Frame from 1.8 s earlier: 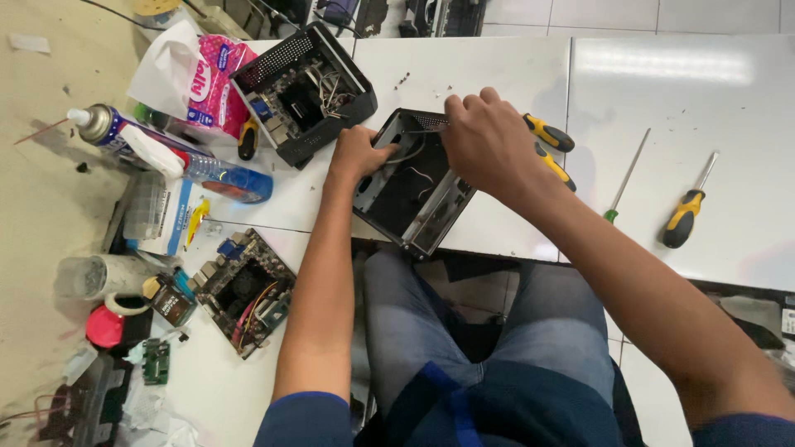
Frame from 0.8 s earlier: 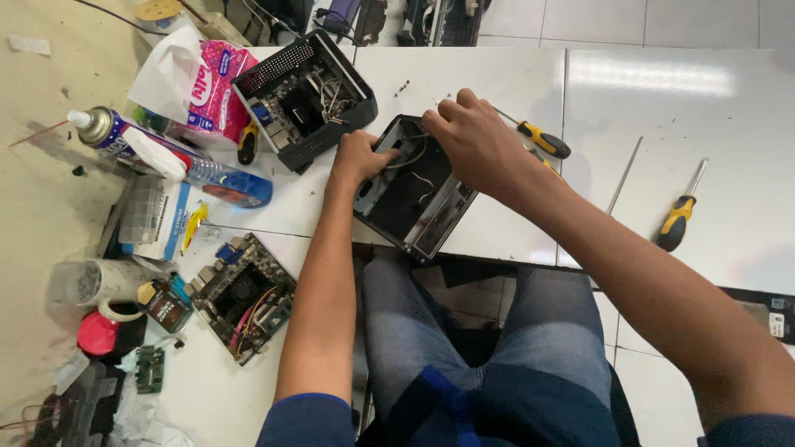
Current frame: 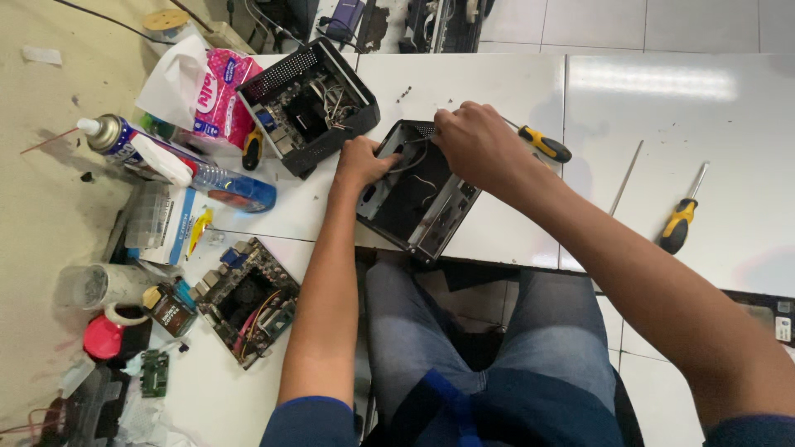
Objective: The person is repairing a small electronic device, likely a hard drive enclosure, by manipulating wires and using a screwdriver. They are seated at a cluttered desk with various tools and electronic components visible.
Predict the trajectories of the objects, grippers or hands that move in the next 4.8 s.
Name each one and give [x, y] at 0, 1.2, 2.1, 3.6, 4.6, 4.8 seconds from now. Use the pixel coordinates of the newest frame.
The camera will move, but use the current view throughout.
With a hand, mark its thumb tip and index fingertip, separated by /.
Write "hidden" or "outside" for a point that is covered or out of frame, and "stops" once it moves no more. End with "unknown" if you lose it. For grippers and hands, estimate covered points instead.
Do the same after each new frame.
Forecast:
empty black computer case with loose wires: [419, 190] [419, 188] [418, 184] [432, 199] stops
long thin screwdriver with small yellow-black handle: [431, 137] [440, 135] [437, 135] [474, 174] [469, 173] [468, 170]
right hand: [436, 134]/[445, 138] [453, 133]/[452, 134] [442, 130]/[450, 126] [480, 185]/[485, 184] [477, 172]/[490, 191] [476, 181]/[479, 178]

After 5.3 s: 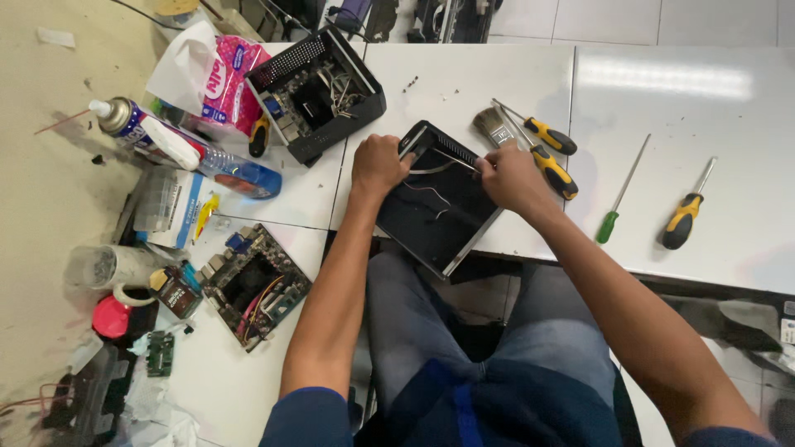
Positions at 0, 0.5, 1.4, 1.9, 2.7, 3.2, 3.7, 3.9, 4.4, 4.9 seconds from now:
long thin screwdriver with small yellow-black handle: [472, 168] [464, 169] [459, 174] [455, 170] [454, 167] [456, 171] [469, 177] [463, 174] [463, 164] [458, 164]
left hand: [410, 157]/[397, 153] [408, 158]/[402, 143] [416, 150]/[406, 145] [416, 157]/[407, 146] [413, 157]/[409, 129] [417, 161]/[411, 123] [427, 157]/[431, 155] [425, 156]/[430, 153] [398, 156]/[409, 134] [398, 151]/[408, 138]
right hand: [476, 163]/[480, 174] [480, 188]/[476, 172] [463, 181]/[465, 178] [473, 193]/[466, 172] [474, 187]/[464, 171] [452, 169]/[453, 165] [456, 193]/[464, 170] [477, 191]/[471, 177] [466, 173]/[467, 173] [461, 173]/[462, 171]

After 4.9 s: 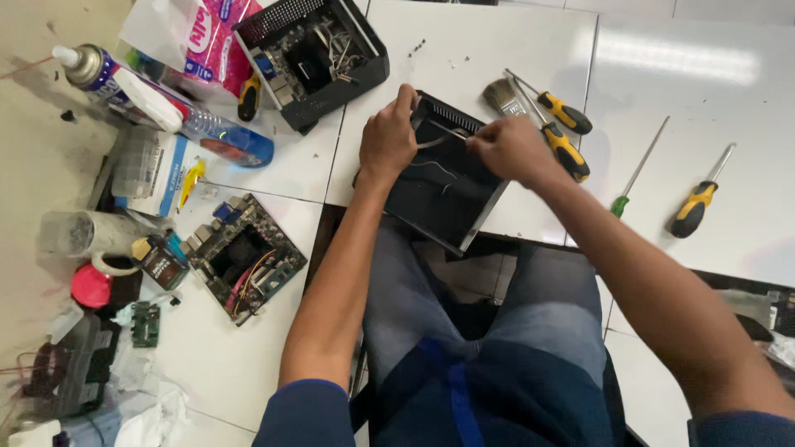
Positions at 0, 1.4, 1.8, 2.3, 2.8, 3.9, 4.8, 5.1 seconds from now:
empty black computer case with loose wires: [439, 173] [431, 182] [431, 180] [431, 182] [439, 174] [429, 179] stops
left hand: [401, 122]/[413, 108] [400, 125]/[411, 114] [412, 131]/[420, 125] [430, 133]/[431, 129] [405, 133]/[414, 100] [391, 132]/[404, 116] stops
right hand: [468, 148]/[469, 146] [469, 159]/[467, 145] [453, 146]/[452, 146] [453, 151]/[452, 148] [480, 164]/[472, 149] [464, 143]/[461, 137] [465, 139]/[464, 144] [470, 167]/[467, 153]

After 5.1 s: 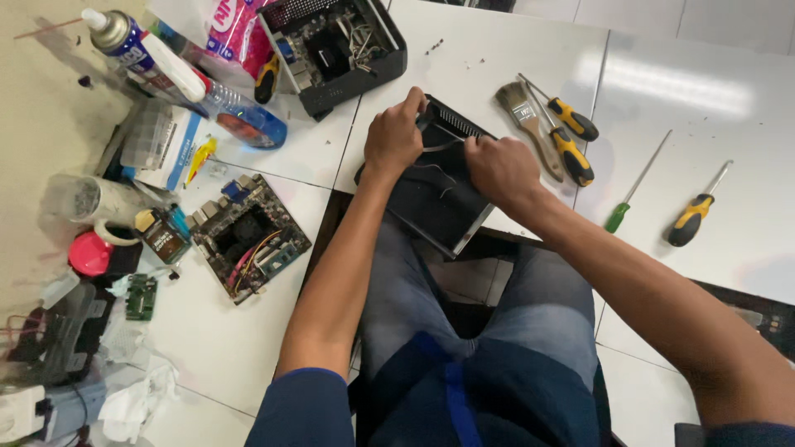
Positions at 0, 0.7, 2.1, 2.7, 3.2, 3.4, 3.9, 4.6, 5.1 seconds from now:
empty black computer case with loose wires: [439, 176] [436, 176] [433, 181] [429, 181] [431, 183] [457, 189] [460, 167] [438, 145] [436, 144]
long thin screwdriver with small yellow-black handle: [463, 142] [458, 142] [513, 153] [519, 172] [528, 174] [544, 161] [545, 165] [511, 114] [441, 170]
left hand: [406, 126]/[421, 112] [403, 125]/[419, 110] [385, 156]/[381, 138] [375, 152]/[371, 133] [374, 162]/[359, 146] [381, 163]/[369, 150] [327, 141]/[324, 140] [393, 109]/[375, 95] [392, 142]/[377, 117]
right hand: [481, 164]/[479, 151] [470, 162]/[466, 157] [500, 182]/[502, 172] [501, 189]/[502, 179] [505, 190]/[515, 173] [522, 190]/[529, 167] [522, 178]/[529, 164] [508, 142]/[510, 116] [461, 184]/[451, 172]

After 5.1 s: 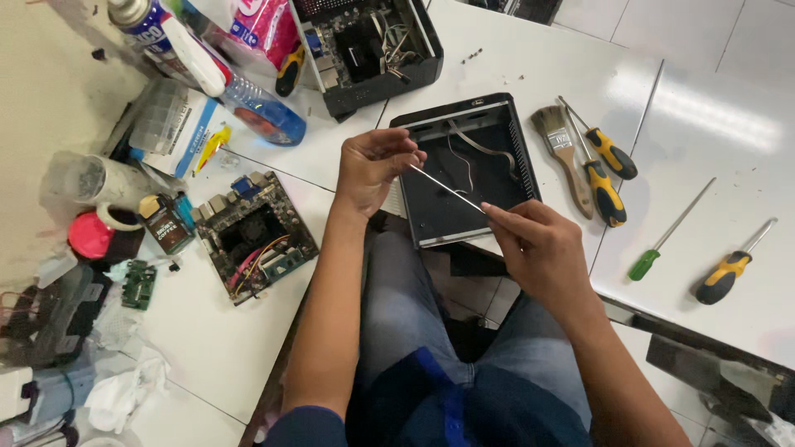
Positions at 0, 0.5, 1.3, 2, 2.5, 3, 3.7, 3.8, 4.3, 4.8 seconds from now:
long thin screwdriver with small yellow-black handle: [470, 202] [477, 205] [482, 206] [487, 208] [497, 191] [509, 209] [497, 205] [498, 207] [493, 184] [439, 171]
left hand: [418, 160]/[405, 132] [407, 167]/[398, 136] [415, 175]/[407, 147] [412, 166]/[413, 127] [431, 161]/[433, 122] [436, 169]/[429, 118] [439, 173]/[434, 116] [436, 171]/[433, 120] [462, 187]/[446, 110] [463, 201]/[465, 105]
right hand: [490, 220]/[480, 206] [498, 226]/[490, 213] [512, 225]/[496, 214] [512, 242]/[497, 212] [516, 204]/[513, 198] [536, 229]/[531, 223] [522, 232]/[511, 227] [523, 232]/[513, 227] [491, 219]/[493, 195] [460, 193]/[455, 180]

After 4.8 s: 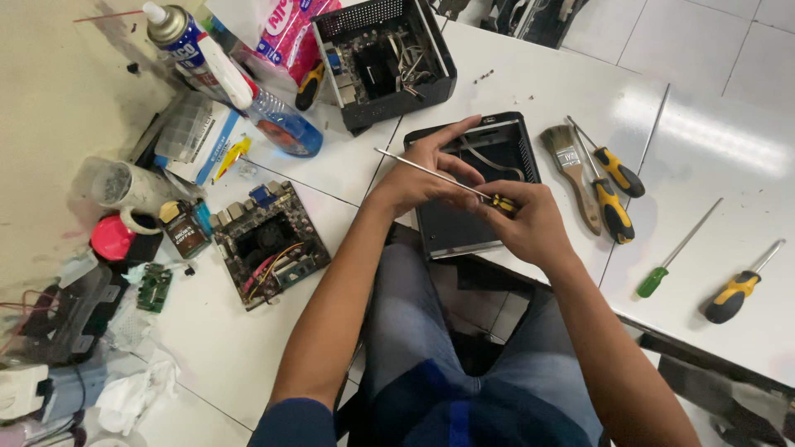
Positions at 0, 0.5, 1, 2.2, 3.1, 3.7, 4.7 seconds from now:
long thin screwdriver with small yellow-black handle: [452, 183] [463, 152] [482, 198] [514, 222] [519, 218] [500, 219] [488, 208]
left hand: [475, 212]/[478, 121] [477, 184]/[471, 163] [416, 158]/[406, 124] [444, 184]/[438, 142] [443, 172]/[443, 137] [439, 162]/[437, 131] [433, 147]/[428, 114]
right hand: [472, 205]/[467, 192] [481, 181]/[476, 174] [504, 216]/[496, 199] [541, 246]/[532, 238] [547, 244]/[533, 237] [519, 243]/[508, 233] [508, 236]/[493, 226]

